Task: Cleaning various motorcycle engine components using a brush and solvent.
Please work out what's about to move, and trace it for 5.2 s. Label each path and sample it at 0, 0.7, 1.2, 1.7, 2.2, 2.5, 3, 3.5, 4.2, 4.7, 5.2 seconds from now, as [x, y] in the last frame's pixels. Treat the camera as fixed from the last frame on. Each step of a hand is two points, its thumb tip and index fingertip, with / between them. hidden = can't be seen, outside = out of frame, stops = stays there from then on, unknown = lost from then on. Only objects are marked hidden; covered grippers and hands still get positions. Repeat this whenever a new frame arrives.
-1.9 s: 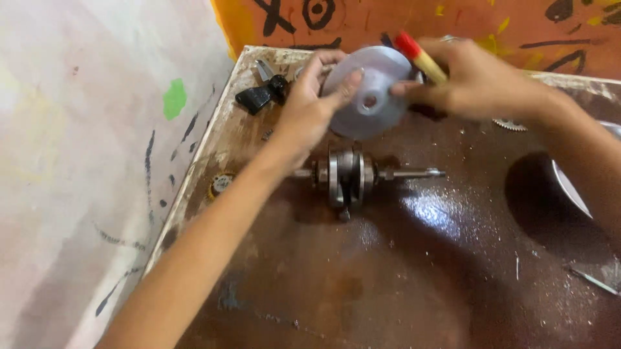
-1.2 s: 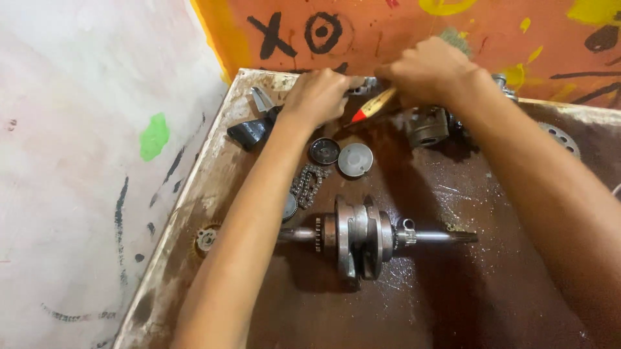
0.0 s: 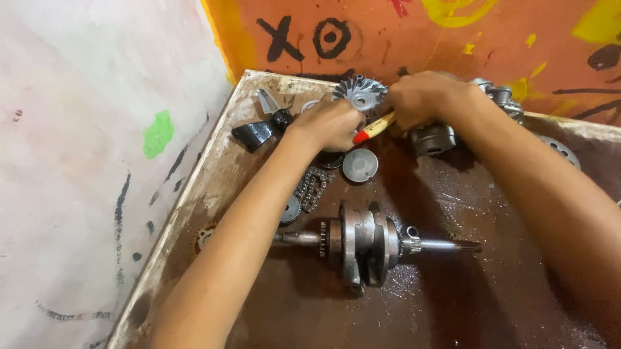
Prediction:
wooden paintbrush with red tip: [384, 122] [585, 154] outside outside outside outside outside outside outside outside outside
thin metal rod: hidden [426, 145] [457, 316] [416, 306] [403, 296] [416, 297] [415, 303] [408, 297] [414, 302] stops
left hand: [352, 139]/[349, 132] [406, 160]/[394, 175] [442, 337]/[454, 337] [421, 320]/[437, 320] [394, 322]/[395, 298] [402, 315]/[411, 323] [413, 330]/[413, 303] [402, 316]/[399, 308] [406, 314]/[405, 308] [411, 326]/[411, 315] [407, 321]/[409, 314]
right hand: [400, 132]/[386, 122] [581, 139]/[569, 133] outside [504, 339]/[520, 316] outside [491, 346]/[490, 319] [490, 344]/[493, 313] [469, 332]/[488, 317] [483, 344]/[486, 317] [464, 346]/[470, 320] outside/[476, 342]

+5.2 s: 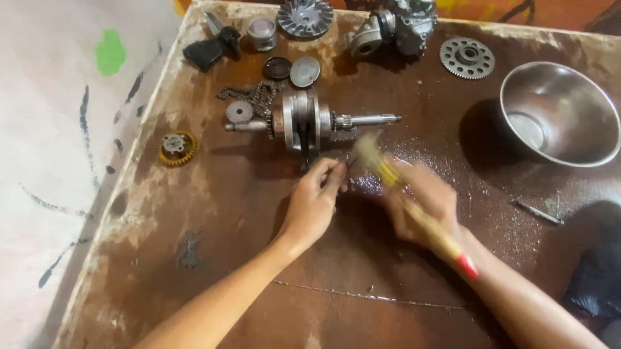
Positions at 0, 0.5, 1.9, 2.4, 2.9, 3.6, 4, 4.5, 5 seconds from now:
wooden paintbrush with red tip: [414, 207] [416, 219] [419, 202] [415, 202] [419, 206] [423, 190] [417, 221] [419, 221] [421, 214]
thin metal rod: [347, 163] [357, 159] [349, 160] [351, 163] [357, 156] [357, 155] [351, 171] stops
left hand: [342, 171]/[347, 173] [336, 165]/[348, 187] [336, 168]/[349, 177] [336, 171]/[347, 188] [345, 177]/[350, 174] [344, 172]/[346, 185] [343, 179]/[347, 162] [343, 183]/[350, 161] [342, 172]/[349, 171]
right hand: [387, 185]/[388, 166] [388, 189]/[389, 166] [386, 193]/[383, 177] [385, 183]/[387, 158] [385, 179]/[388, 160] [392, 178]/[397, 157] [384, 191]/[387, 168] [391, 196]/[386, 175] [387, 189]/[388, 167]

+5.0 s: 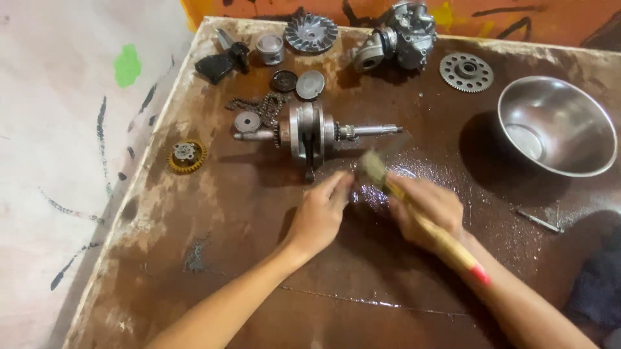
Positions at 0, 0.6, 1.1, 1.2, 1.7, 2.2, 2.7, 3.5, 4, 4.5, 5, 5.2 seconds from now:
wooden paintbrush with red tip: [423, 219] [414, 210] [418, 210] [417, 234] [419, 234] [418, 234] [411, 237] [428, 217] [417, 221] [420, 228] [413, 232] [417, 221]
thin metal rod: [356, 174] [363, 161] [364, 161] [373, 162] [373, 163] [368, 165] [369, 168] [365, 173] [368, 163] [375, 164] [370, 165] [367, 162]
left hand: [347, 178]/[353, 177] [344, 180]/[347, 181] [349, 185]/[352, 175] [347, 187]/[352, 174] [353, 187]/[357, 176] [344, 184]/[350, 166] [343, 184]/[348, 176] [340, 201]/[360, 181] [343, 181]/[347, 180] [342, 196]/[356, 173] [340, 190]/[353, 172] [342, 191]/[348, 175]
right hand: [390, 195]/[392, 174] [389, 185]/[389, 163] [391, 184]/[391, 163] [384, 197]/[383, 179] [386, 196]/[387, 177] [390, 204]/[384, 184] [383, 199]/[382, 183] [392, 193]/[390, 179] [385, 194]/[385, 179] [388, 197]/[386, 182] [384, 197]/[383, 181] [389, 187]/[390, 171]

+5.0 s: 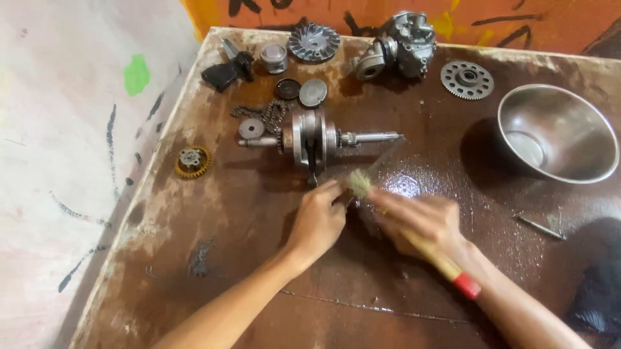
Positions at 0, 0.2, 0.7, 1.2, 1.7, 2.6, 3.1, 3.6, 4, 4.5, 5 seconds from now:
wooden paintbrush with red tip: [412, 236] [417, 225] [415, 209] [418, 210] [421, 212] [400, 238] [409, 235] [423, 214] [425, 211] [417, 227] [412, 236]
left hand: [340, 195]/[354, 177] [343, 195]/[348, 180] [346, 186]/[350, 192] [352, 192]/[356, 182] [348, 192]/[352, 182] [347, 194]/[354, 183] [347, 194]/[350, 183] [351, 187]/[353, 184] [344, 190]/[350, 176] [341, 195]/[354, 177] [350, 185]/[354, 176]
right hand: [384, 201]/[382, 186] [388, 192]/[389, 175] [385, 188]/[387, 167] [388, 190]/[396, 176] [395, 199]/[401, 187] [382, 205]/[385, 194] [388, 201]/[391, 193] [394, 187]/[401, 177] [394, 195]/[399, 192] [385, 200]/[394, 190] [385, 202]/[391, 200]

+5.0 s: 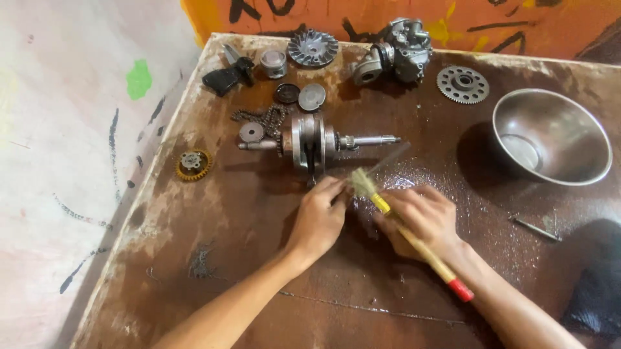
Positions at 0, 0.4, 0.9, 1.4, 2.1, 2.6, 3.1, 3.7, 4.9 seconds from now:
wooden paintbrush with red tip: [410, 237] [424, 200] [428, 199] [423, 209] [418, 225] [419, 216] [421, 201] [414, 219] [425, 216]
thin metal rod: [373, 171] [363, 168] [364, 168] [363, 170] [370, 170] [362, 175] [363, 171] [359, 174] [362, 178]
left hand: [349, 188]/[353, 179] [349, 186]/[351, 191] [350, 192]/[355, 182] [345, 196]/[356, 185] [348, 195]/[356, 186] [349, 197]/[352, 186] [351, 196]/[352, 188] [341, 190]/[345, 191] [349, 193]/[352, 185]
right hand: [384, 204]/[389, 201] [396, 187]/[402, 181] [401, 183]/[404, 182] [392, 191]/[397, 181] [395, 194]/[400, 187] [389, 191]/[397, 183] [394, 185]/[403, 174] [383, 198]/[391, 185] [389, 201]/[398, 185]

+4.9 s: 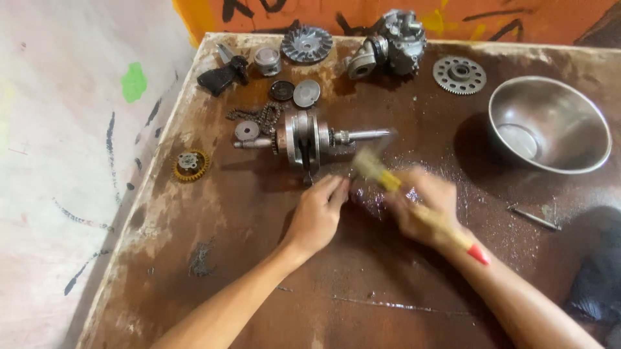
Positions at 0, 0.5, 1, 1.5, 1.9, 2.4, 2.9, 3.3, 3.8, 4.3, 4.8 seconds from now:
wooden paintbrush with red tip: [420, 207] [412, 224] [402, 233] [415, 211] [414, 213] [405, 228] [408, 217] [417, 207] [406, 227] [409, 218] [466, 171]
right hand: [385, 194]/[393, 178] [379, 196]/[384, 184] [378, 204]/[387, 189] [386, 188]/[393, 178] [377, 193]/[386, 181] [376, 201]/[382, 190] [382, 191]/[389, 181] [380, 192]/[388, 179] [376, 201]/[382, 187] [386, 190]/[391, 178] [463, 145]/[446, 153]

